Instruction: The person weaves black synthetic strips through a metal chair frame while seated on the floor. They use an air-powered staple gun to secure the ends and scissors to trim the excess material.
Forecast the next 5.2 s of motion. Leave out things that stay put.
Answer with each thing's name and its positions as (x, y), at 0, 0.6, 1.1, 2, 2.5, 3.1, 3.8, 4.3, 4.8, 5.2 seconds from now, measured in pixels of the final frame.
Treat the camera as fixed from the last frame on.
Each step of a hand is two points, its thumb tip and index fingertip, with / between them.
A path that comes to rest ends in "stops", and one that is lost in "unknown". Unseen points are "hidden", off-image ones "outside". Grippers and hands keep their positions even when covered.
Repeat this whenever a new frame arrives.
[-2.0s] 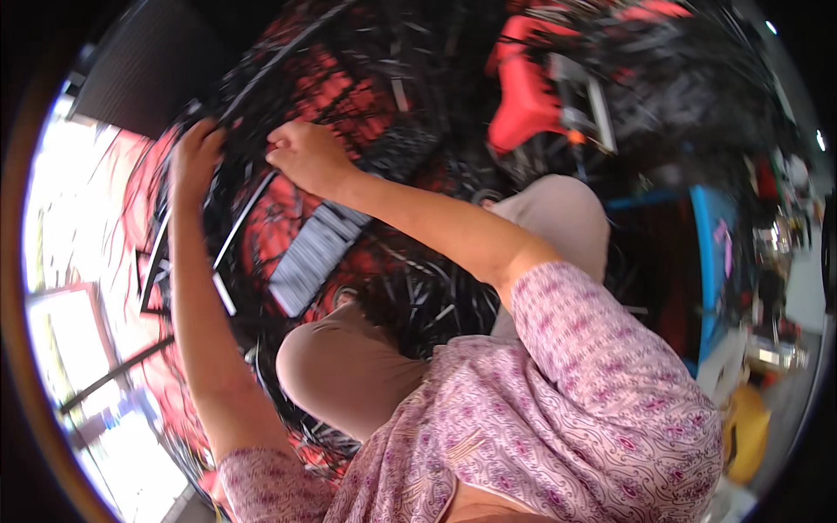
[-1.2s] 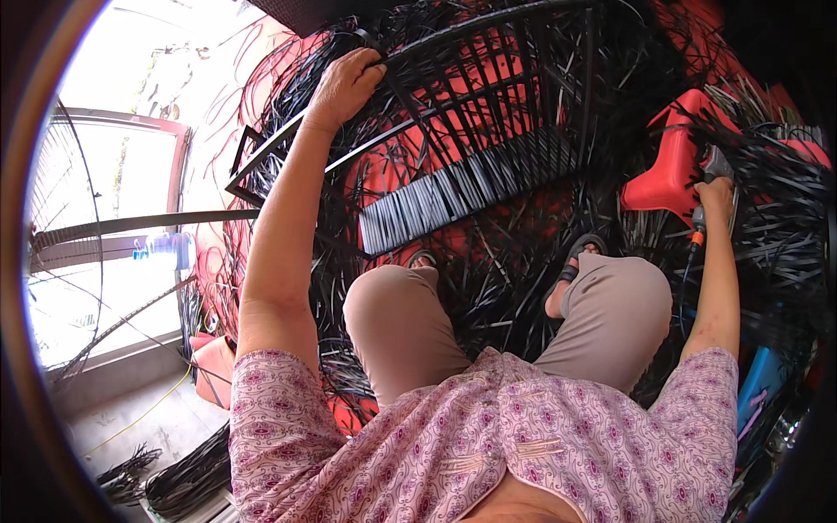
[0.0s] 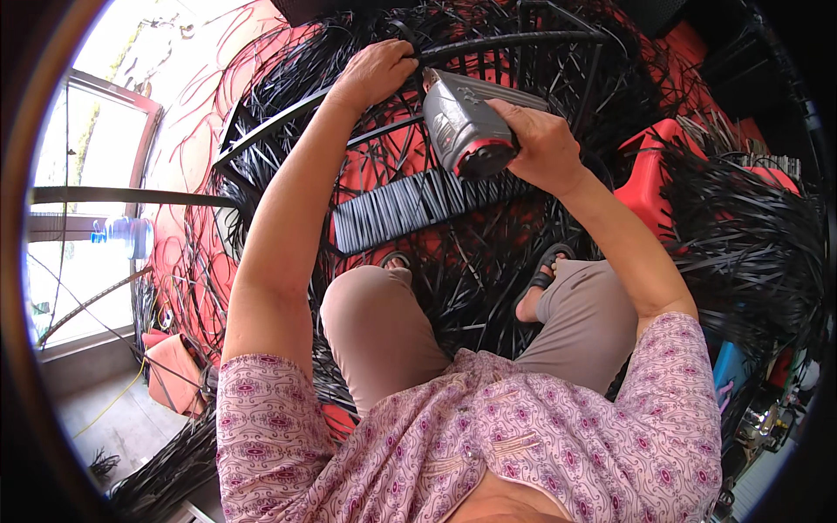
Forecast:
black metal chair frame: (412, 131) (410, 132) (409, 132) (431, 136) (445, 138) (436, 147) (446, 154) (445, 167) (447, 164) (457, 162)
gray air staple gun: (476, 118) (480, 109) (474, 109) (607, 92) (711, 204) hidden hidden hidden hidden hidden
black synthetic weaving strip: (420, 60) (418, 56) (417, 52) (407, 49) (405, 52) (414, 66) (419, 71) (422, 77) (424, 87) (427, 80)
right hand: (494, 141)/(488, 102) (485, 135)/(481, 96) (485, 132)/(481, 97) (585, 123)/(600, 99) (705, 217)/(713, 211) (604, 63)/(608, 49) (424, 102)/(445, 116) (420, 102)/(424, 99) outside outside

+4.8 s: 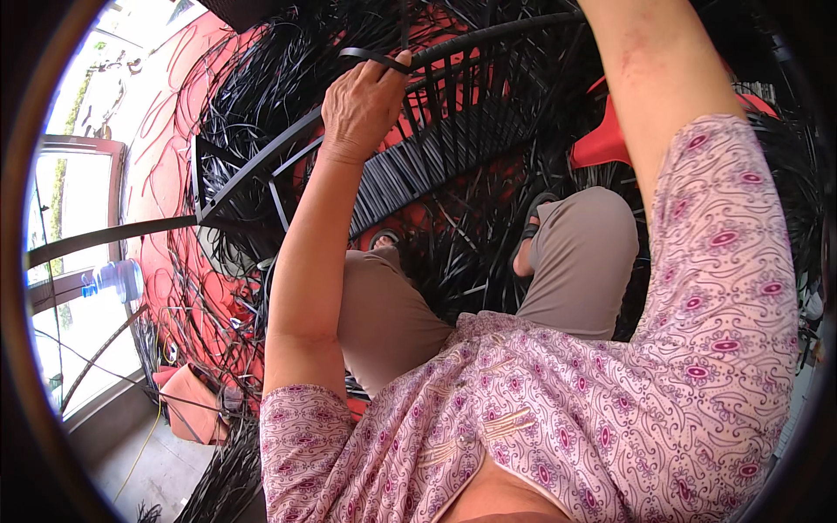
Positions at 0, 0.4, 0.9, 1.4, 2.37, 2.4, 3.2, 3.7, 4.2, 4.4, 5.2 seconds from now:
black metal chair frame: (416, 128) (428, 123) (383, 118) (377, 84) (374, 95) (373, 93) (380, 94) (380, 94) (380, 94) (380, 94) (372, 68)
black synthetic weaving strip: (379, 58) (381, 51) (350, 27) (377, 53) (415, 93) (417, 96) (406, 129) (420, 135) (422, 143) (416, 138) (405, 110)
left hand: (404, 78)/(408, 55) (413, 65)/(421, 40) (372, 49)/(369, 35) (351, 10)/outside (393, 149)/(386, 127) (391, 143)/(384, 122) (416, 136)/(422, 139) (426, 141)/(433, 144) (429, 154)/(431, 164) (410, 145)/(407, 150) (388, 124)/(379, 118)

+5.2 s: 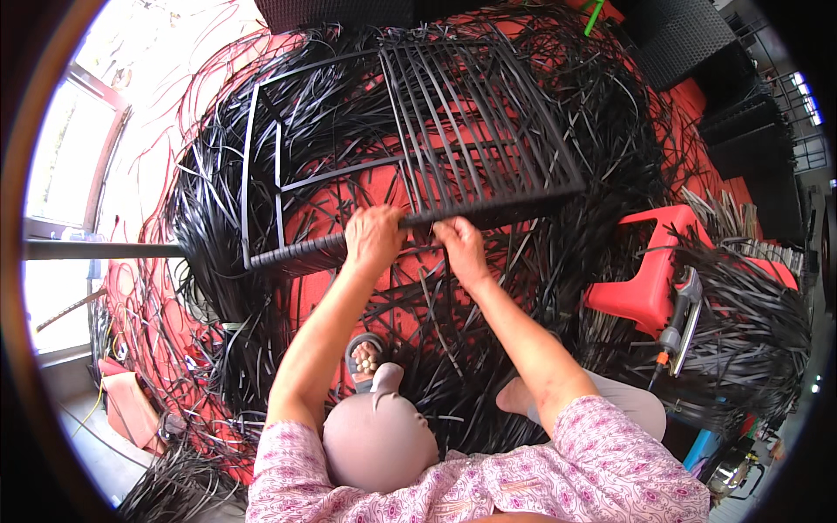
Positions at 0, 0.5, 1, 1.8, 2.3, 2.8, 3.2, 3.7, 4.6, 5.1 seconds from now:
black metal chair frame: (405, 150) (414, 271) (403, 292) (366, 200) (376, 144) (359, 135) (357, 128) (394, 233) (416, 217) (416, 217)
black synthetic weaving strip: (430, 220) (480, 224) (447, 264) (412, 176) (391, 154) (381, 141) (379, 133) (422, 207) stops
left hand: (407, 232)/(398, 222) (396, 231)/(379, 177) (383, 260)/(378, 209) (393, 181)/(392, 110) (361, 118)/(397, 68) (340, 66)/(366, 22) (338, 40)/(356, 18) (342, 39)/(359, 20) (417, 200)/(405, 204) (420, 196)/(409, 199)
right hand: (438, 226)/(437, 231) (475, 185)/(470, 205) (444, 216)/(441, 234) (420, 153)/(418, 167) (406, 169)/(401, 176) (387, 156)/(391, 168) (385, 144)/(392, 164) (427, 220)/(428, 235) (432, 199)/(429, 211) (430, 203)/(425, 205)

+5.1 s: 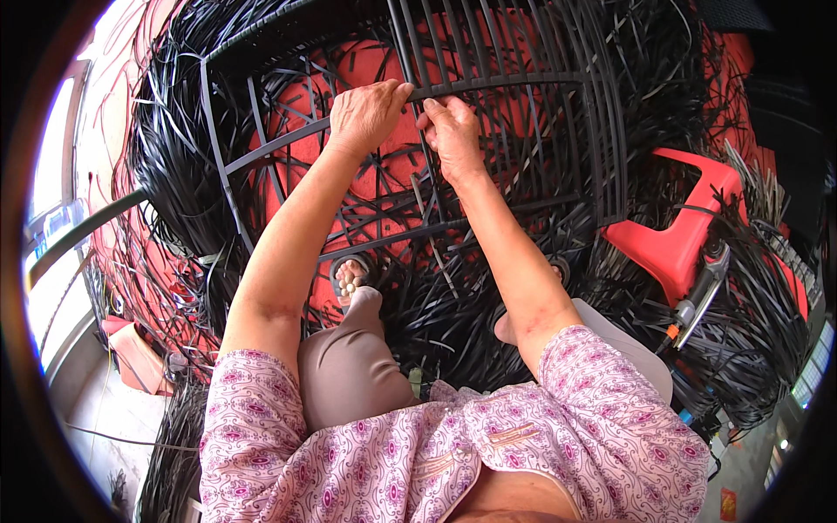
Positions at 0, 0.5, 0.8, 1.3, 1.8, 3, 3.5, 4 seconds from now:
black synthetic weaving strip: (421, 107) (415, 103) (416, 91) (419, 85) (421, 66) (413, 72) (430, 121) (421, 101)
left hand: (414, 92)/(400, 94) (404, 82)/(398, 94) (404, 84)/(403, 80) (415, 43)/(405, 72) (403, 45)/(411, 50) (383, 15)/(399, 12) (426, 157)/(439, 144) (402, 108)/(421, 99)
right hand: (428, 101)/(422, 102) (426, 103)/(420, 107) (420, 94)/(420, 96) (414, 81)/(414, 68) (414, 81)/(412, 66) (439, 82)/(428, 85) (430, 87)/(424, 92) (424, 95)/(420, 93)

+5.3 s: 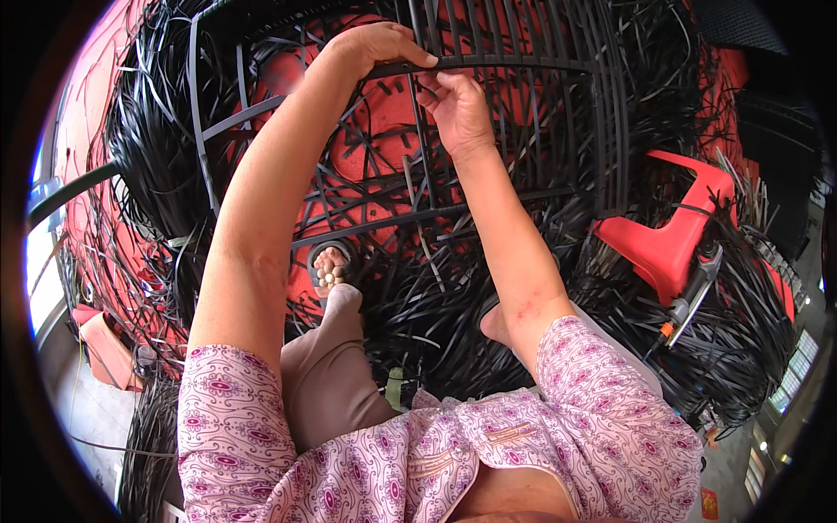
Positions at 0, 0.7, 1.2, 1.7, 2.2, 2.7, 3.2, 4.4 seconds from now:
black metal chair frame: (403, 94) (399, 94) (396, 96) (396, 95) (387, 98) (382, 98) (380, 100) (392, 102)
black synthetic weaving strip: (429, 72) (432, 46) (438, 40) (438, 35) (436, 39) (432, 32) (430, 51) (428, 77)
left hand: (429, 64)/(431, 58) (433, 67)/(432, 63) (442, 68)/(434, 61) (445, 69)/(437, 61) (446, 66)/(435, 59) (446, 66)/(433, 62) (436, 37)/(436, 44) (437, 64)/(428, 62)
right hand: (446, 71)/(441, 66) (427, 39)/(437, 36) (427, 30)/(443, 33) (425, 29)/(456, 30) (437, 14)/(441, 12) (419, 9)/(437, 12) (405, 89)/(412, 87) (427, 89)/(423, 91)

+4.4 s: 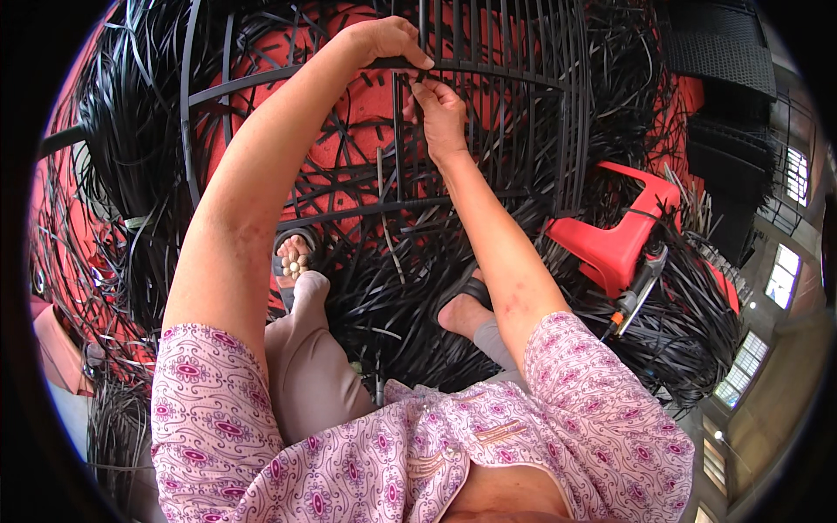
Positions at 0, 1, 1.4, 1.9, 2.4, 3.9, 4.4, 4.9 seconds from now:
black synthetic weaving strip: (418, 73) (416, 55) (416, 59) (426, 67) (418, 73) (405, 78) stops
left hand: (430, 63)/(420, 59) (405, 53)/(401, 64) (422, 49)/(404, 46) (422, 69)/(425, 61) (410, 82)/(423, 69) (400, 70)/(401, 53) (411, 70)/(399, 53) (409, 71)/(381, 58)
right hand: (416, 84)/(411, 86) (414, 51)/(411, 44) (424, 73)/(412, 78) (437, 60)/(416, 74) (417, 75)/(410, 78) (408, 78)/(402, 78) (410, 68)/(402, 66) (456, 180)/(454, 160)

